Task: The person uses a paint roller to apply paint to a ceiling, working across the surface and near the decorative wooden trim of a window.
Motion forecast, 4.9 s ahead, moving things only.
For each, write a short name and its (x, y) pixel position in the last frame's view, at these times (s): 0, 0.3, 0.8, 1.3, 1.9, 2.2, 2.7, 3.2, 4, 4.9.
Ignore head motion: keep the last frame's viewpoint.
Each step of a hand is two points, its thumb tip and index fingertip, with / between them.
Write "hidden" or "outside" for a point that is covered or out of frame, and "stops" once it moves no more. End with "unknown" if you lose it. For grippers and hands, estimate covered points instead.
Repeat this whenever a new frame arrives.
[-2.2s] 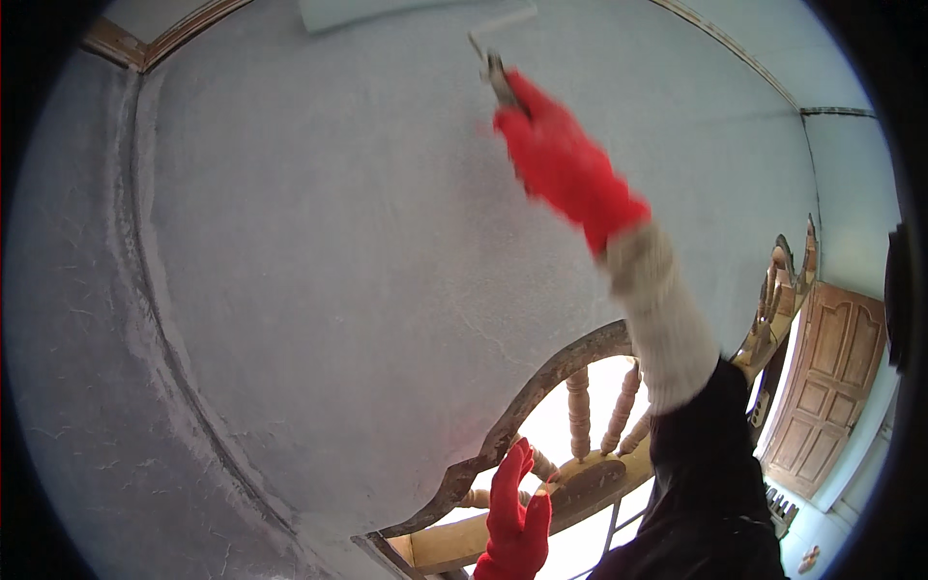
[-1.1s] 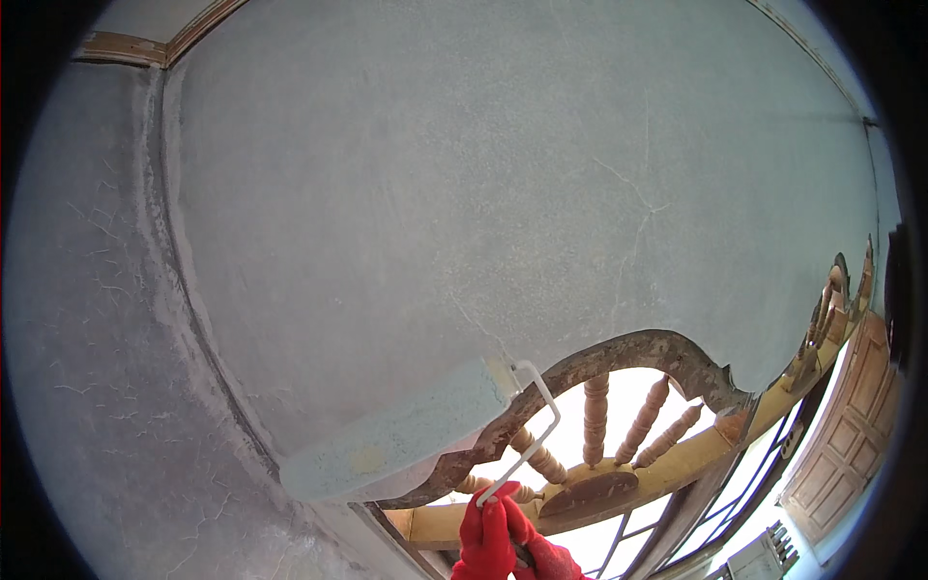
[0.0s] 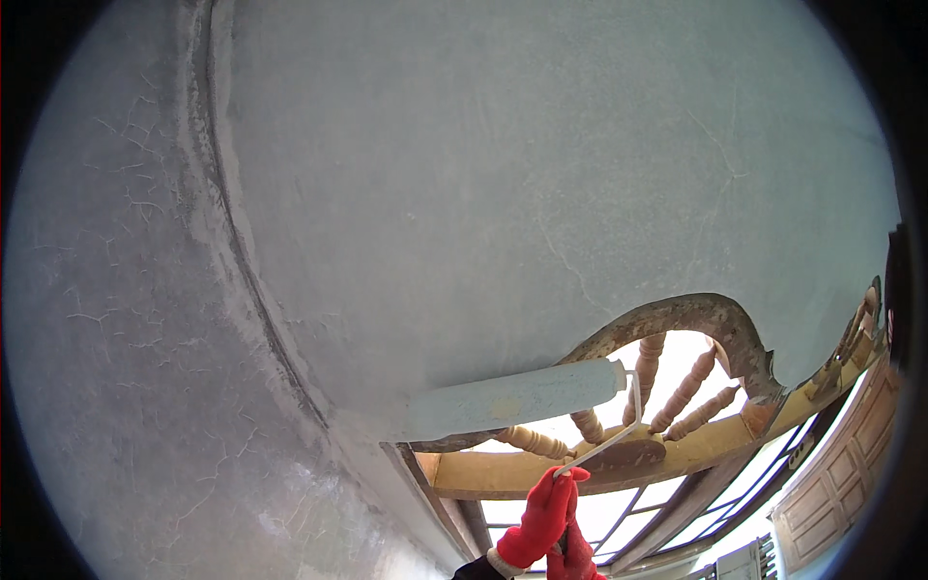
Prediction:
paint roller: (515, 400) (516, 377) (428, 76) (467, 258) (492, 385) (446, 468) (458, 440) (410, 301) hidden (425, 464)
left hand: (566, 473)/(585, 471) (555, 466)/(574, 450) (475, 448)/(492, 419) (441, 457)/(461, 424) (475, 504)/(489, 475) (487, 532)/(505, 516) (480, 506)/(498, 518) (384, 459)/(413, 433) (355, 464)/(376, 439) (452, 521)/(465, 513)
right hand: (551, 542)/(559, 507) (540, 536)/(554, 500) (507, 350)/(525, 268) outside (513, 532)/(527, 499) (482, 573)/(488, 543) (476, 558)/(474, 538) (435, 494)/(449, 450) outside (452, 564)/(457, 539)

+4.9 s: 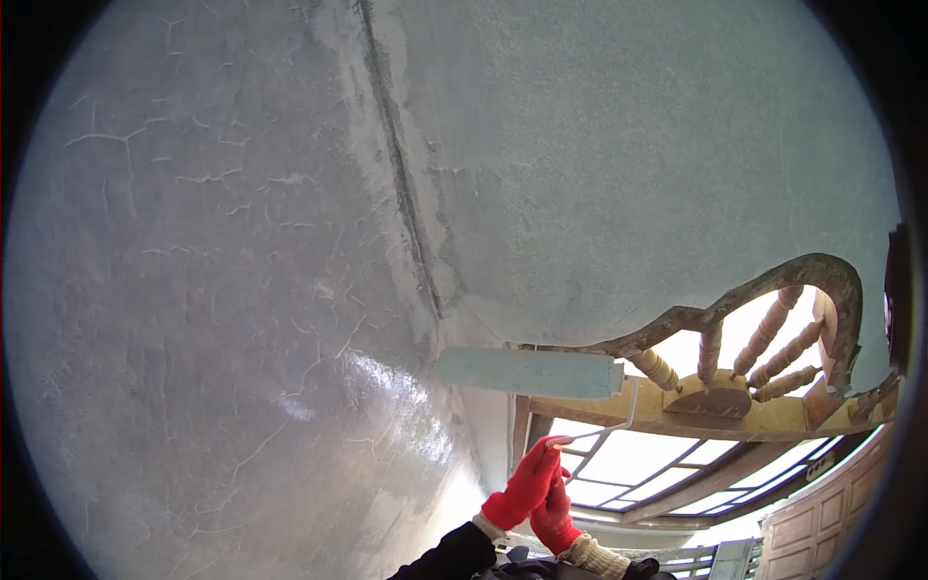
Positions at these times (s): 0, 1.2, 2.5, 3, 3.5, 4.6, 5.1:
paint roller: (529, 373) (513, 296) outside hidden (627, 242) (492, 455) (459, 480)
left hand: (557, 444)/(569, 436) (534, 384)/(541, 403) (485, 380)/(434, 309) (493, 342)/(467, 272) (632, 423)/(649, 378) (574, 484)/(589, 486) (539, 490)/(548, 489)
right hand: (530, 490)/(542, 462) (505, 438)/(494, 425) unknown

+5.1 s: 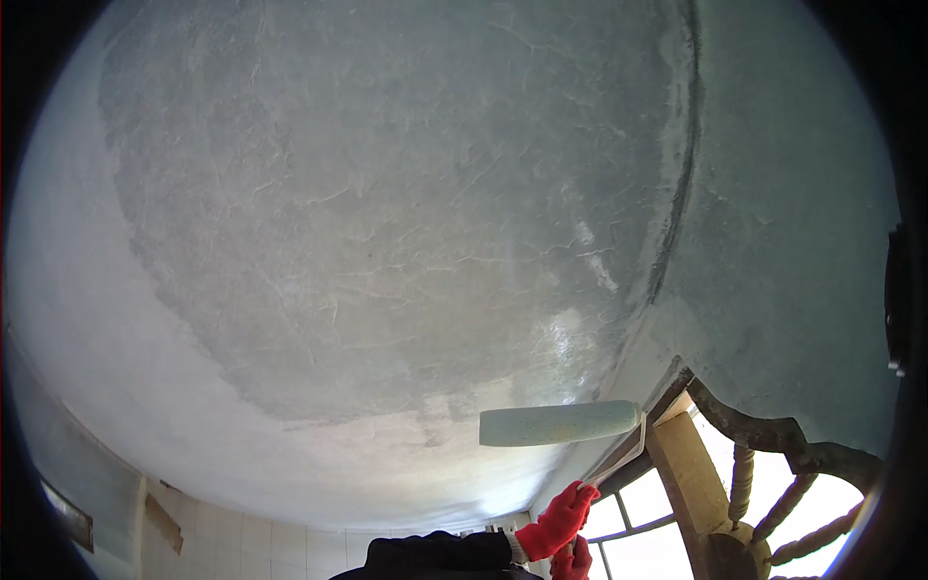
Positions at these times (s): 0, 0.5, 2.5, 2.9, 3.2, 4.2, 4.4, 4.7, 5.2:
paint roller: (558, 423) (550, 455) (558, 453) (543, 430) (558, 400) hidden hidden outside (515, 435)
left hand: (592, 484)/(595, 493) (586, 507)/(594, 515) (542, 492)/(556, 499) (487, 525)/(493, 524) (515, 507)/(518, 499) (536, 456)/(536, 408) (500, 461)/(496, 417) (491, 484)/(488, 450) (481, 540)/(481, 519)
right hand: (559, 545)/(565, 537) (567, 569)/(568, 567) (548, 563)/(561, 542) (549, 523)/(559, 506) (556, 503)/(565, 485) outside unknown

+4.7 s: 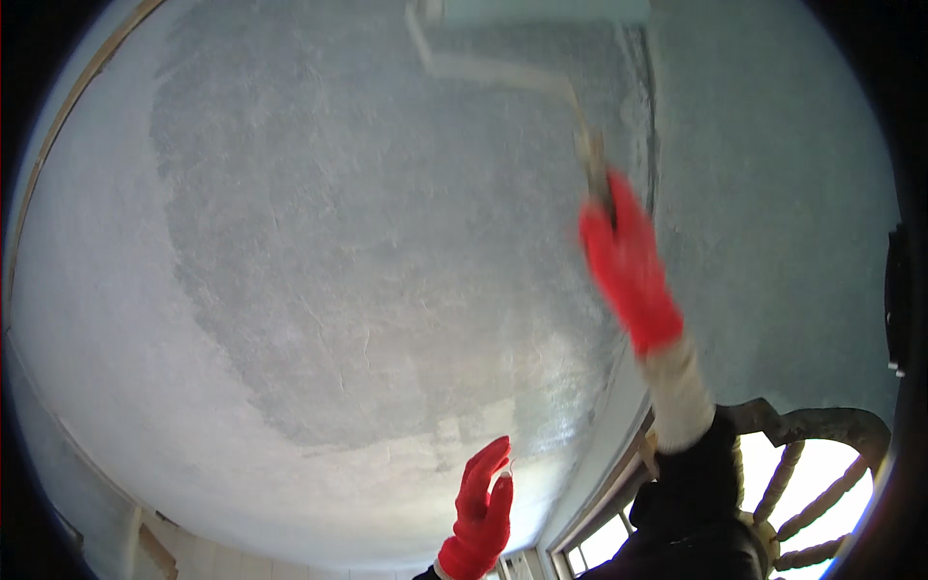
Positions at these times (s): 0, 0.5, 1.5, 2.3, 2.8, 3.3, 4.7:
paint roller: (539, 9) (520, 458) (471, 98) outside (447, 421) (358, 138) (350, 396)
left hand: (504, 476)/(500, 446) (495, 543)/(494, 524) (463, 538)/(465, 520) (403, 558)/(405, 540) (405, 577)/(408, 561) outside/(366, 563) outside
right hand: (581, 214)/(587, 187) (531, 552)/(539, 533) (487, 288)/(506, 240) (434, 106)/(451, 66) (462, 533)/(468, 505) (348, 329)/(370, 275) (366, 514)/(366, 483)

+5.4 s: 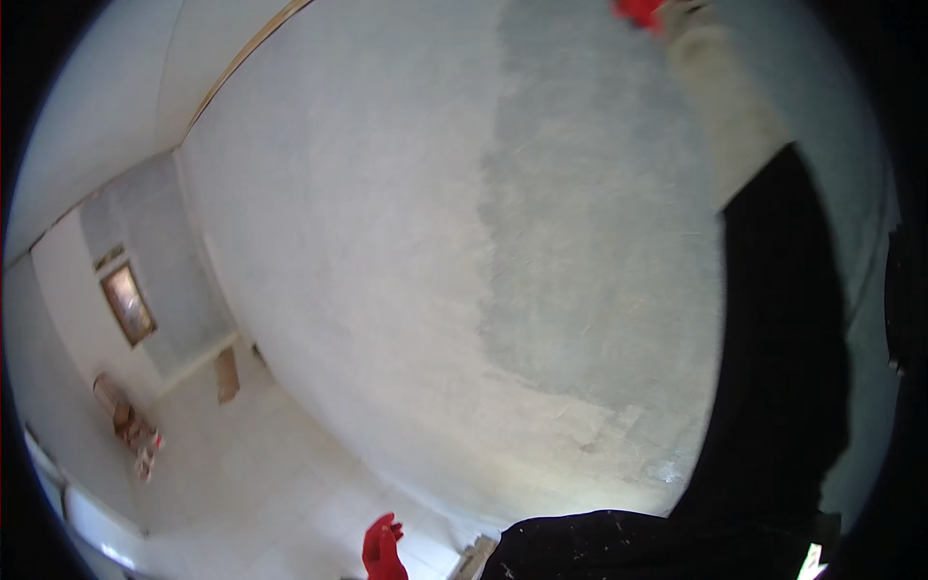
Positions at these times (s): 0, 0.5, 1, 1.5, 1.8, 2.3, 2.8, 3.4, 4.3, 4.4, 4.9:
paint roller: hidden hidden (427, 518) (439, 533) (409, 538) (387, 546) (356, 544) (353, 528) (419, 539) stops
left hand: (387, 532)/(390, 518) outside outside outside outside outside outside outside outside outside outside

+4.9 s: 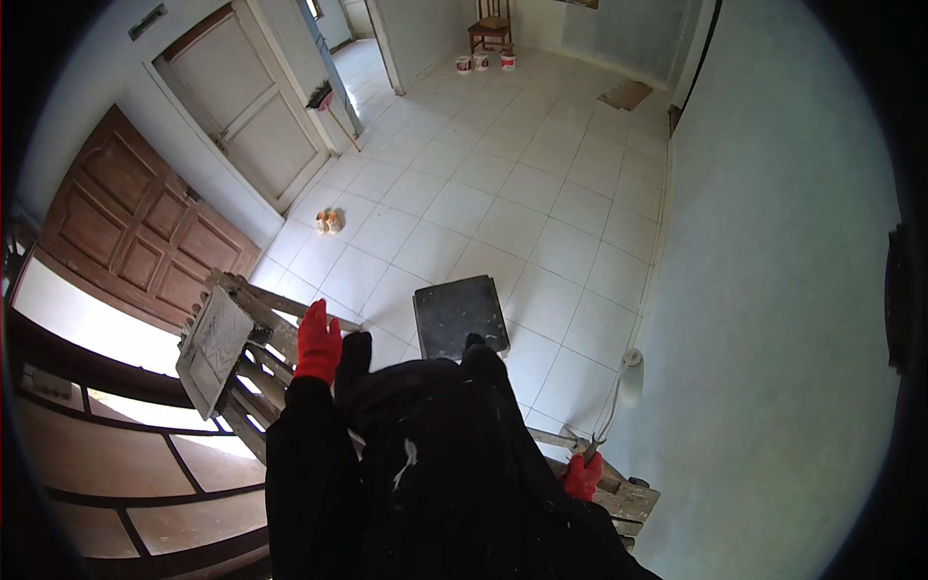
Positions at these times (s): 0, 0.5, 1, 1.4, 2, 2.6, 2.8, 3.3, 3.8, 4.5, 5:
paint roller: (632, 377) (624, 370) (569, 272) (418, 210) (444, 237) (494, 263) (461, 246) (328, 194) (440, 210) (587, 226) (613, 271)
left hand: (332, 319)/(319, 298) (311, 385)/(305, 377) (315, 392)/(301, 382) (310, 390)/(306, 379) (308, 395)/(303, 382) (324, 369)/(313, 359) (340, 353)/(323, 347) (337, 360)/(321, 354) (332, 371)/(319, 370) (357, 287)/(348, 289) (478, 85)/(481, 89)
right hand: (576, 450)/(580, 451) (582, 444)/(584, 447) (518, 374)/(525, 378) (414, 300)/(418, 304) (442, 294)/(446, 300) (474, 314)/(476, 321) (449, 294)/(450, 303) (343, 226)/(347, 233) (451, 223)/(451, 226) (588, 242)/(589, 244) (615, 270)/(611, 271)

